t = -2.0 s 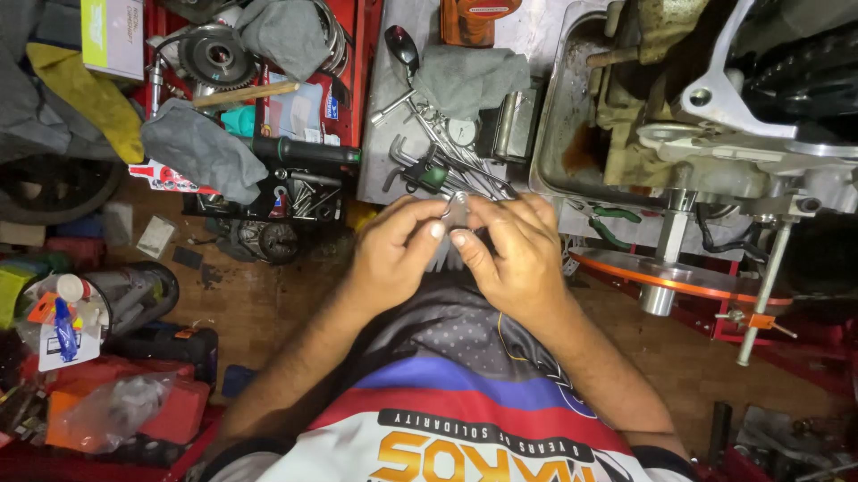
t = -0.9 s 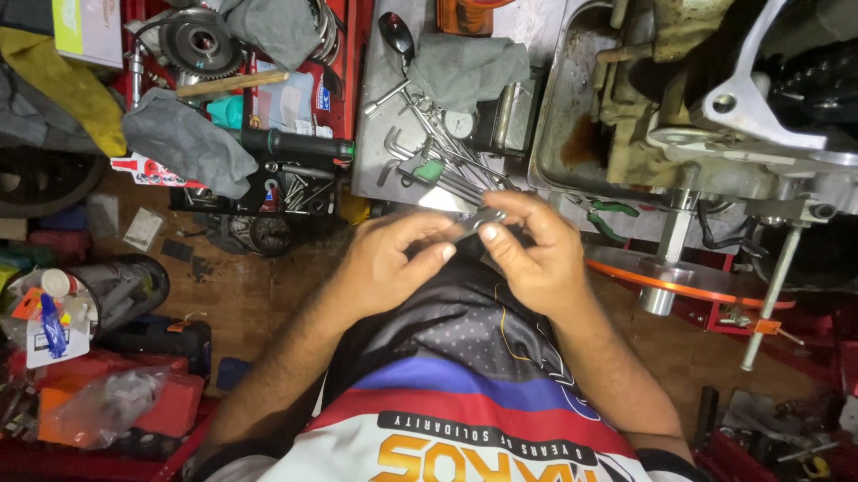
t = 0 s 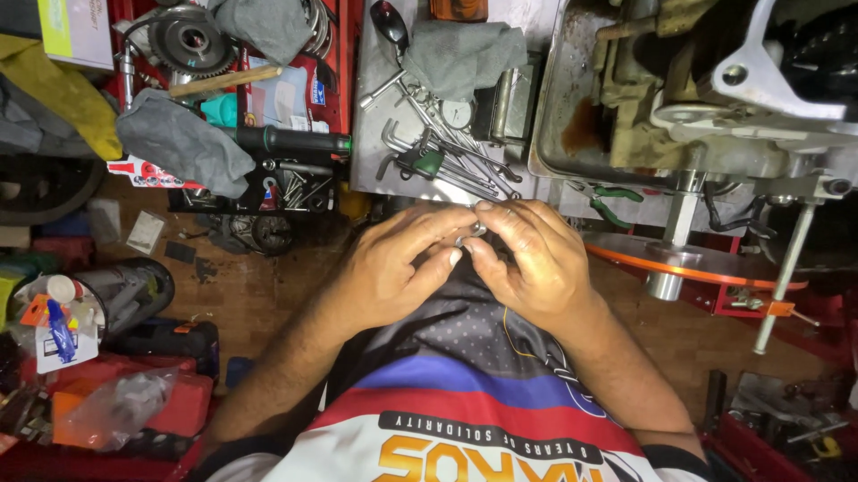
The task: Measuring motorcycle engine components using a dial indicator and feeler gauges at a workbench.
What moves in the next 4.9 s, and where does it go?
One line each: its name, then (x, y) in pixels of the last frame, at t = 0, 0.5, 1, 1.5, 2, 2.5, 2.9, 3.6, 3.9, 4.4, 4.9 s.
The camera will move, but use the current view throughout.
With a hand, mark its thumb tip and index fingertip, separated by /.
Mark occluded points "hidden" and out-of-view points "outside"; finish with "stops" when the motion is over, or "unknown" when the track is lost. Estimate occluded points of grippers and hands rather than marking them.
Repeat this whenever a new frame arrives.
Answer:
left hand: (456, 248)/(476, 213) (445, 240)/(455, 214) (446, 248)/(458, 227) (449, 252)/(466, 236) (447, 247)/(466, 231) (454, 255)/(471, 242) (450, 247)/(457, 234) (451, 246)/(456, 234) (455, 245)/(460, 232) (454, 227)/(468, 212) (438, 241)/(443, 233)
right hand: (472, 239)/(478, 206) (473, 241)/(485, 217) (467, 249)/(479, 228) (471, 251)/(475, 239) (469, 247)/(473, 227) (484, 249)/(476, 246) (471, 247)/(482, 231) (469, 248)/(484, 236) (475, 243)/(489, 232) (474, 231)/(489, 213) (481, 236)/(474, 227)

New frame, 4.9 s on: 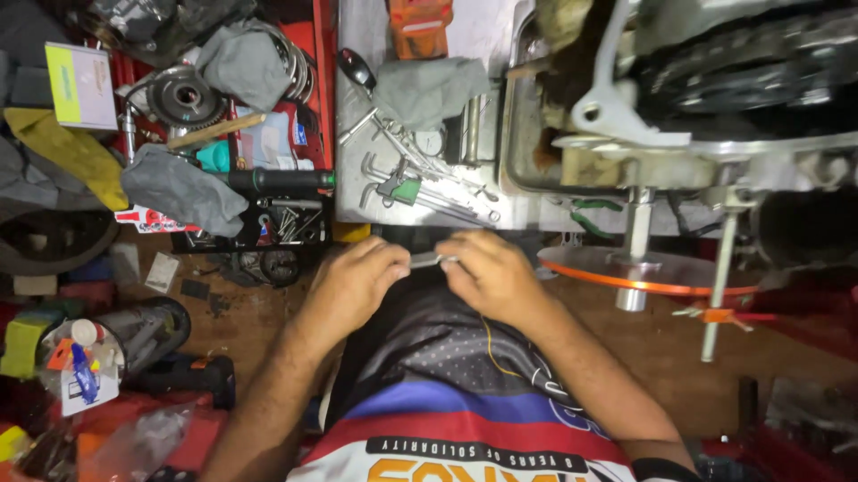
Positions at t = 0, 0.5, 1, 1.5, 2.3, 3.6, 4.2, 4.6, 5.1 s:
steel feeler gauge set: (425, 260) (434, 269) (410, 179) (411, 174) (412, 167) (412, 167) (412, 167) hidden hidden
round dial indicator: (428, 141) (428, 141) (428, 141) (428, 141) (428, 141) (428, 141) (431, 134) (433, 129) (416, 155)
steel mounting rod with clamp: hidden hidden hidden hidden hidden (358, 152) (322, 149) (327, 157) (343, 204)
left hand: (406, 268)/(410, 260) (419, 291)/(417, 283) (396, 194)/(392, 187) (389, 158)/(393, 147) (389, 131)/(387, 135) (354, 159)/(355, 136) (310, 133)/(327, 137) (317, 133)/(332, 138) (329, 188)/(344, 173)
right hand: (444, 260)/(436, 252) (466, 290)/(453, 261) (554, 273)/(550, 273) (539, 298)/(538, 307) (498, 323)/(505, 334) (452, 223)/(455, 218) (420, 149)/(435, 117) (420, 155)/(432, 129) (405, 167)/(423, 131)

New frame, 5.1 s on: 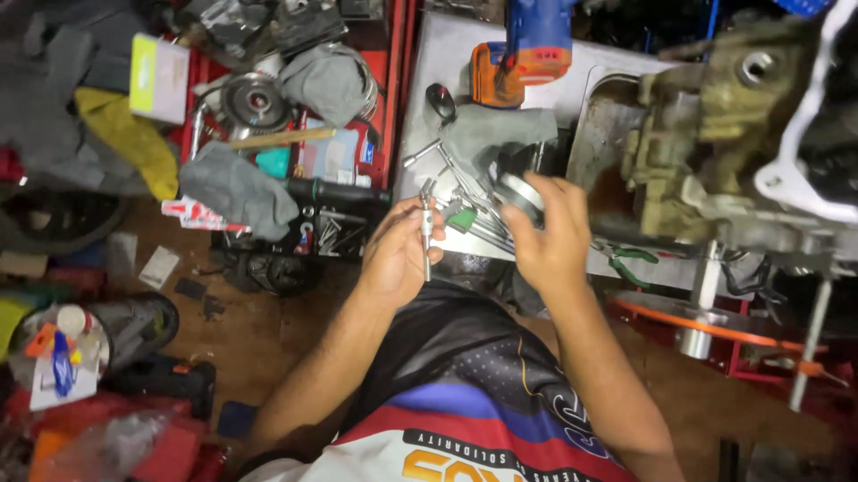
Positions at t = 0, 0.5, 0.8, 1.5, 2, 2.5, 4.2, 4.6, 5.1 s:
round dial indicator: (519, 197) (577, 425) (567, 453) (437, 452) (413, 433) (400, 424) hidden outside outside
steel mounting rod with clamp: (428, 230) (462, 350) (491, 367) (416, 414) (398, 408) (386, 396) hidden outside outside
left hand: (419, 214)/(432, 202) (457, 335)/(463, 313) (493, 360)/(498, 330) (411, 431)/(407, 389) (377, 432)/(369, 424) (362, 415)/(355, 408) outside outside outside
right hand: (508, 205)/(530, 176) (551, 427)/(588, 401) (550, 439)/(577, 434) (432, 439)/(457, 447) (398, 411)/(438, 435) (388, 406)/(425, 427) unknown

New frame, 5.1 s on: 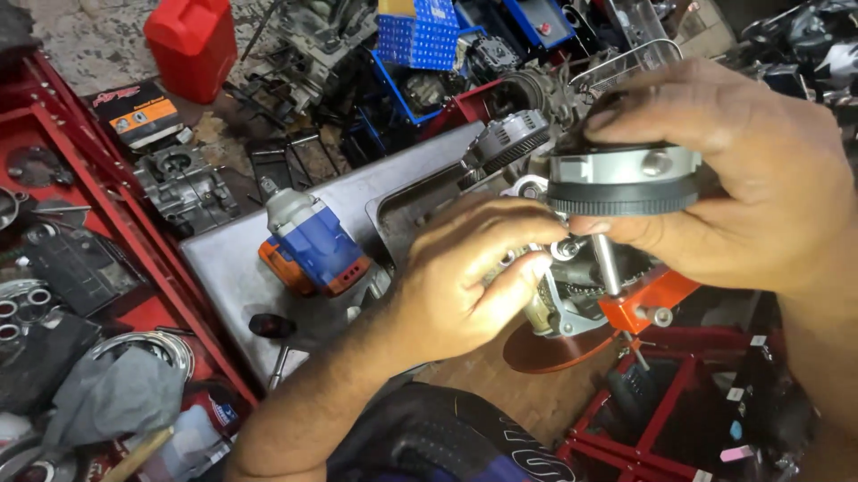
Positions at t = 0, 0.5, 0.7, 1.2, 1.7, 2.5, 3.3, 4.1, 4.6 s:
round dial indicator: (623, 178) (595, 182) (584, 181) (603, 193) (613, 192) (610, 218) (666, 200) (672, 204) (658, 196)
steel mounting rod with clamp: (605, 261) (602, 260) (603, 261) (609, 270) (603, 262) (607, 269) (624, 265) (630, 269) (626, 262)
left hand: (542, 249)/(558, 229) (512, 204)/(525, 180) (528, 178)/(544, 162) (544, 200)/(539, 194) (534, 204)/(526, 201) (553, 209)/(557, 194) (551, 212)/(548, 205) (548, 207)/(547, 202) (552, 207)/(556, 200)
right hand: (587, 236)/(612, 135) (554, 234)/(548, 165) (562, 246)/(530, 178) (593, 256)/(584, 149) (628, 231)/(583, 157) (625, 242)/(578, 181) (642, 226)/(633, 157) (630, 184)/(645, 148) (642, 212)/(624, 152)

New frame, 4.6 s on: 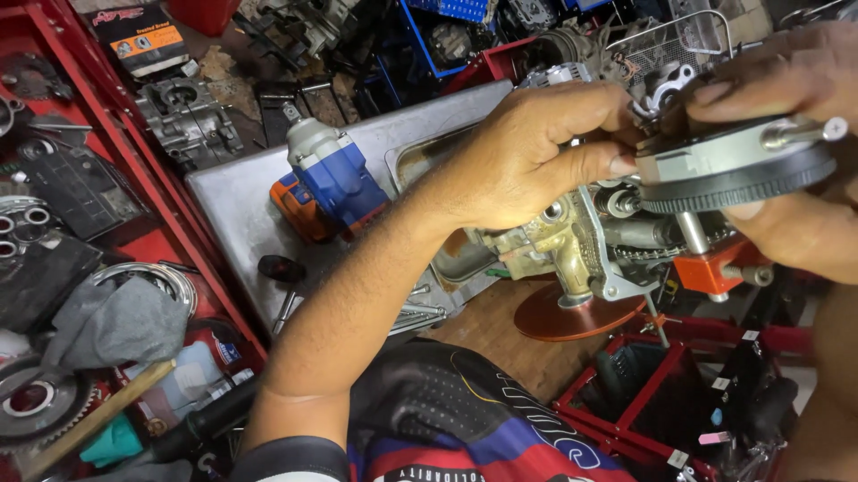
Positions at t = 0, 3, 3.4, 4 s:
left hand: (633, 160)/(632, 155) (794, 267)/(740, 233) (810, 256)/(715, 251) (562, 168)/(560, 156)

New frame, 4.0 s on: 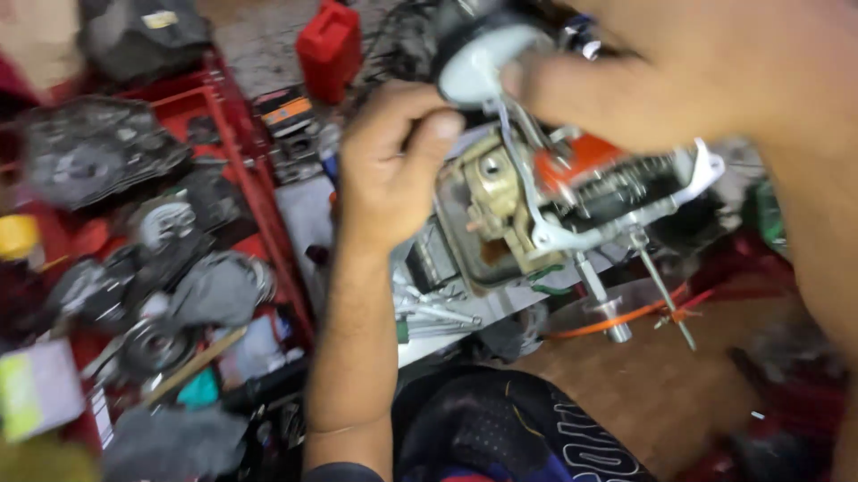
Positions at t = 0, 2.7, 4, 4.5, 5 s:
long silver hex key: hidden hidden (634, 164) (609, 138) (649, 116)
left hand: (454, 117)/(460, 110) (366, 309)/(367, 306) (577, 236)/(564, 141) (591, 241)/(568, 135) (617, 179)/(569, 129)

